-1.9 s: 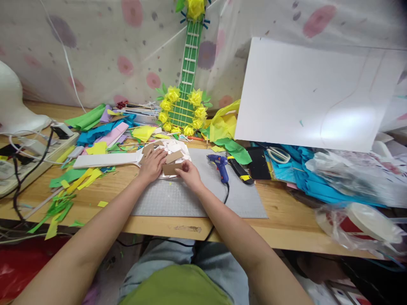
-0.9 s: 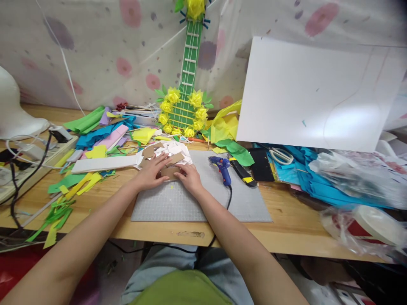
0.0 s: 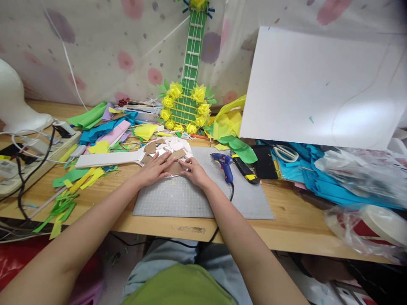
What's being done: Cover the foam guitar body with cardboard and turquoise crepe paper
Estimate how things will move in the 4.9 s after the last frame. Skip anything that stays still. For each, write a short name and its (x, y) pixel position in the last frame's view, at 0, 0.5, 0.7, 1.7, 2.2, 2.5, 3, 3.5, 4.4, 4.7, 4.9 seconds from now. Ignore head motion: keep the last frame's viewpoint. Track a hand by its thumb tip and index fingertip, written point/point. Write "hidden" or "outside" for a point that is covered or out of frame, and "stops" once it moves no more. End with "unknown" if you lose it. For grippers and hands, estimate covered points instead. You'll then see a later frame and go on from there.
small brown cardboard piece: (175, 168) (175, 168) (175, 167) (178, 166) (175, 167) (176, 163) (182, 157) (187, 157) (191, 166) stops
blue hot glue gun: (225, 161) (225, 161) (225, 161) (225, 161) (225, 161) (225, 161) (224, 159) (218, 163) (216, 158) stops
right hand: (181, 173)/(176, 160) (181, 173)/(176, 161) (181, 173)/(176, 161) (180, 173)/(177, 159) (181, 173)/(178, 160) (196, 168)/(192, 158) (216, 164)/(220, 163) (212, 169)/(214, 176) (210, 164)/(214, 170) (211, 161)/(215, 167) (211, 161)/(216, 167)

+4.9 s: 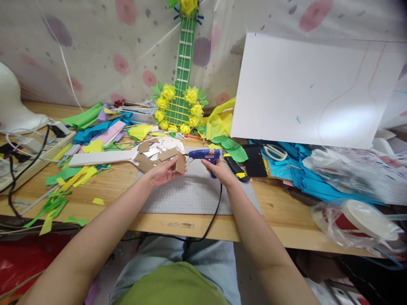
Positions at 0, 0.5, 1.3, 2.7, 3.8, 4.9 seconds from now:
small brown cardboard piece: (181, 164) (180, 160) (180, 158) (182, 162) (177, 156) (166, 149)
blue hot glue gun: (207, 155) (210, 156) (209, 160) (210, 155) (207, 160) (220, 155)
left hand: (178, 158)/(185, 159) (177, 155)/(184, 157) (177, 153)/(183, 154) (180, 157)/(185, 158) (173, 152)/(180, 152) (167, 155)/(166, 146)
right hand: (201, 160)/(206, 165) (204, 160)/(205, 166) (204, 168)/(211, 173) (202, 163)/(205, 166) (202, 168)/(208, 172) (212, 158)/(216, 161)

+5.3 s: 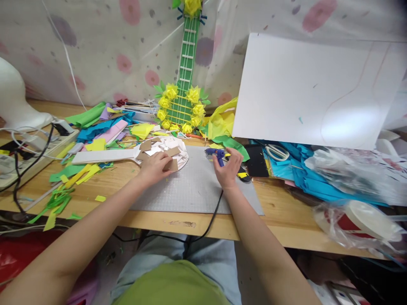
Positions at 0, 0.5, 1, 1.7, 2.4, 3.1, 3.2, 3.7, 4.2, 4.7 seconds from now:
left hand: (171, 171)/(173, 162) (171, 169)/(171, 161) (172, 170)/(172, 160) (162, 170)/(165, 162) stops
right hand: (213, 155)/(223, 148) (178, 169)/(175, 160) stops

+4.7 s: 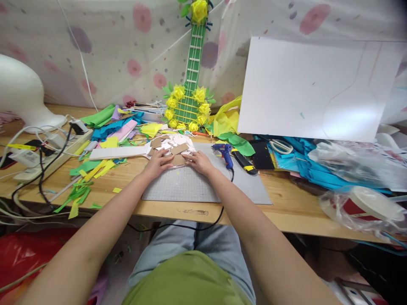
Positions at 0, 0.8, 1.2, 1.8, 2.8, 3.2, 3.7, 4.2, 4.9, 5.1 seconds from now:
left hand: (172, 164)/(173, 157) (172, 165)/(174, 157) (172, 164)/(173, 157) (167, 168)/(173, 158) (171, 162)/(174, 160) (177, 163)/(185, 159) (184, 163)/(181, 155) stops

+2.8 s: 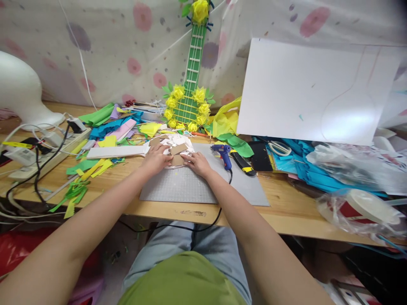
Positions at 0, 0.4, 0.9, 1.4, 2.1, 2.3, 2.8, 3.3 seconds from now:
left hand: (170, 162)/(173, 161) (176, 164)/(184, 160) (182, 164)/(180, 156) (182, 162)/(179, 156) (183, 161)/(182, 158) stops
right hand: (184, 163)/(181, 155) (185, 163)/(181, 155) (184, 164)/(181, 155) (184, 164)/(182, 155) (186, 164)/(183, 154) (191, 159)/(187, 151) (193, 157)/(190, 151) (194, 157)/(190, 155)

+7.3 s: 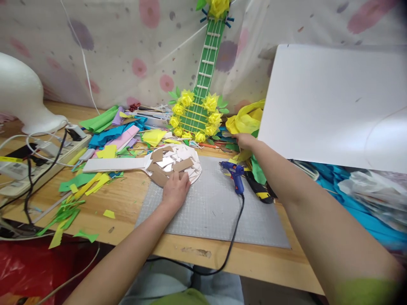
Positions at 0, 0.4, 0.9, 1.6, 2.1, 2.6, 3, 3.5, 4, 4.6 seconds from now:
left hand: (188, 182)/(186, 178) (188, 182)/(186, 178) (188, 180)/(186, 177) (190, 181)/(186, 176) (188, 180)/(185, 175) (182, 187)/(187, 174) (176, 184)/(181, 177) (174, 185)/(181, 176) (175, 185)/(182, 177) (179, 180)/(183, 175)
right hand: (238, 146)/(232, 138) (233, 140)/(227, 138) (188, 159)/(183, 156) (193, 181)/(189, 178) (189, 180)/(186, 173) (189, 179)/(185, 174) (188, 181)/(185, 174) (189, 181)/(184, 174) (192, 182)/(185, 177) (196, 183)/(190, 176)

